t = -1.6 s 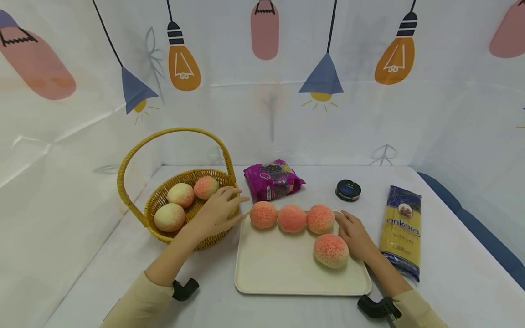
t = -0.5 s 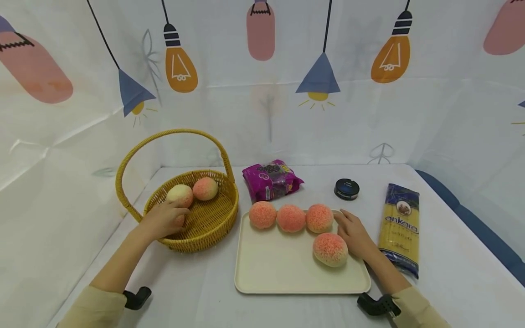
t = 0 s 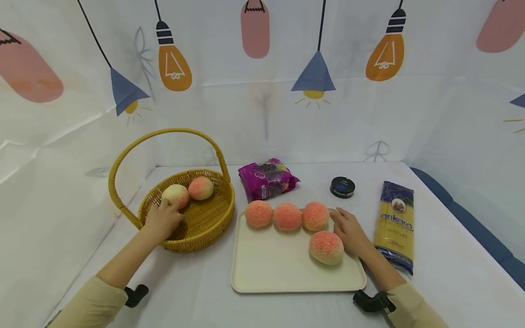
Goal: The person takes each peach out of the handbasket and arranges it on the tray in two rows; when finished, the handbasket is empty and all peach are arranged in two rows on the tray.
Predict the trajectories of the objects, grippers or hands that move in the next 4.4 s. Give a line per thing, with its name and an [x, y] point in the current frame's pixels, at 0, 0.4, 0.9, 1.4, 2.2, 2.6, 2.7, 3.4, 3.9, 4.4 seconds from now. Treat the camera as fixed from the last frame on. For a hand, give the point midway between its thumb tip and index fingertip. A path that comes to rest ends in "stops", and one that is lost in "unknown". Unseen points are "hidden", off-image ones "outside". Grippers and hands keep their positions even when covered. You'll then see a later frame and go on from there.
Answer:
pink and cream peach: hidden [170, 222] [182, 213] [191, 203] [235, 203] [256, 208] [260, 207] [285, 226] [296, 243] [300, 245]
left hand: [177, 224] [179, 227] [194, 213] [200, 202] [246, 204] [266, 209] [271, 211] [297, 235] [308, 253] [312, 254]

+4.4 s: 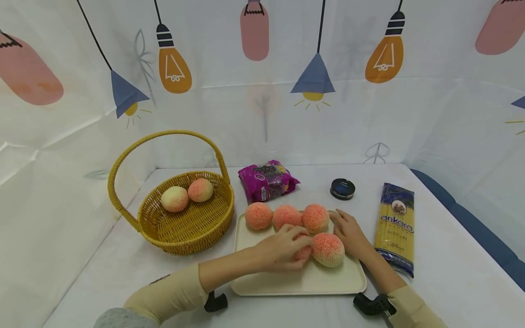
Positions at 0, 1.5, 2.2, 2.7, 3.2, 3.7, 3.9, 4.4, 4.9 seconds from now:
left hand: [312, 256] [272, 222] [239, 198] [211, 190] [187, 200] [185, 204] [184, 203] [182, 206] [184, 201]

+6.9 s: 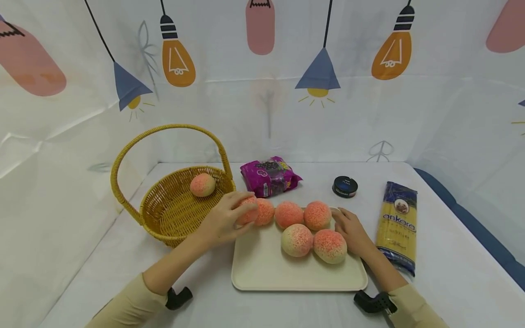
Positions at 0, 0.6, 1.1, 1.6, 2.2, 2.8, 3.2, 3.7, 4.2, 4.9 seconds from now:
pink and cream peach: [245, 210] [265, 232] [270, 238] stops
left hand: [255, 217] [275, 242] [279, 248] [281, 248] [278, 244] [280, 244] [273, 237] [245, 211] [216, 189] [205, 174]

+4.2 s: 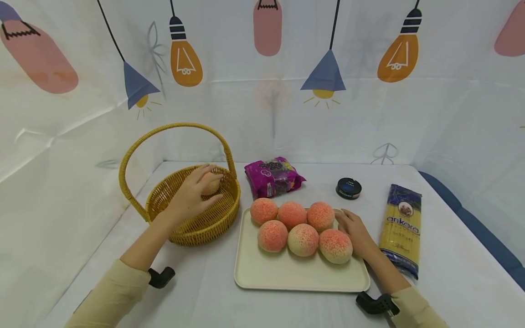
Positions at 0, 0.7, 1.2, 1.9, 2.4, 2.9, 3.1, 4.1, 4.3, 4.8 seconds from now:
pink and cream peach: [208, 184] [208, 184] [209, 183] [211, 183] [212, 183] [209, 182] [209, 180] [220, 183] [225, 189] [241, 214]
left hand: [221, 188] [210, 173] [212, 177] [215, 181] [216, 180] [216, 182] [216, 180] [227, 191] [232, 198] [248, 223]

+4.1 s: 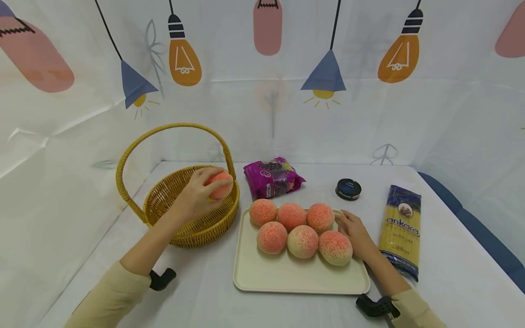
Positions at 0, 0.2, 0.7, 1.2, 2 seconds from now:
pink and cream peach: [219, 185] [225, 191] [240, 216] [242, 226] [250, 240]
left hand: [226, 192] [232, 199] [247, 225] [249, 241] [254, 254]

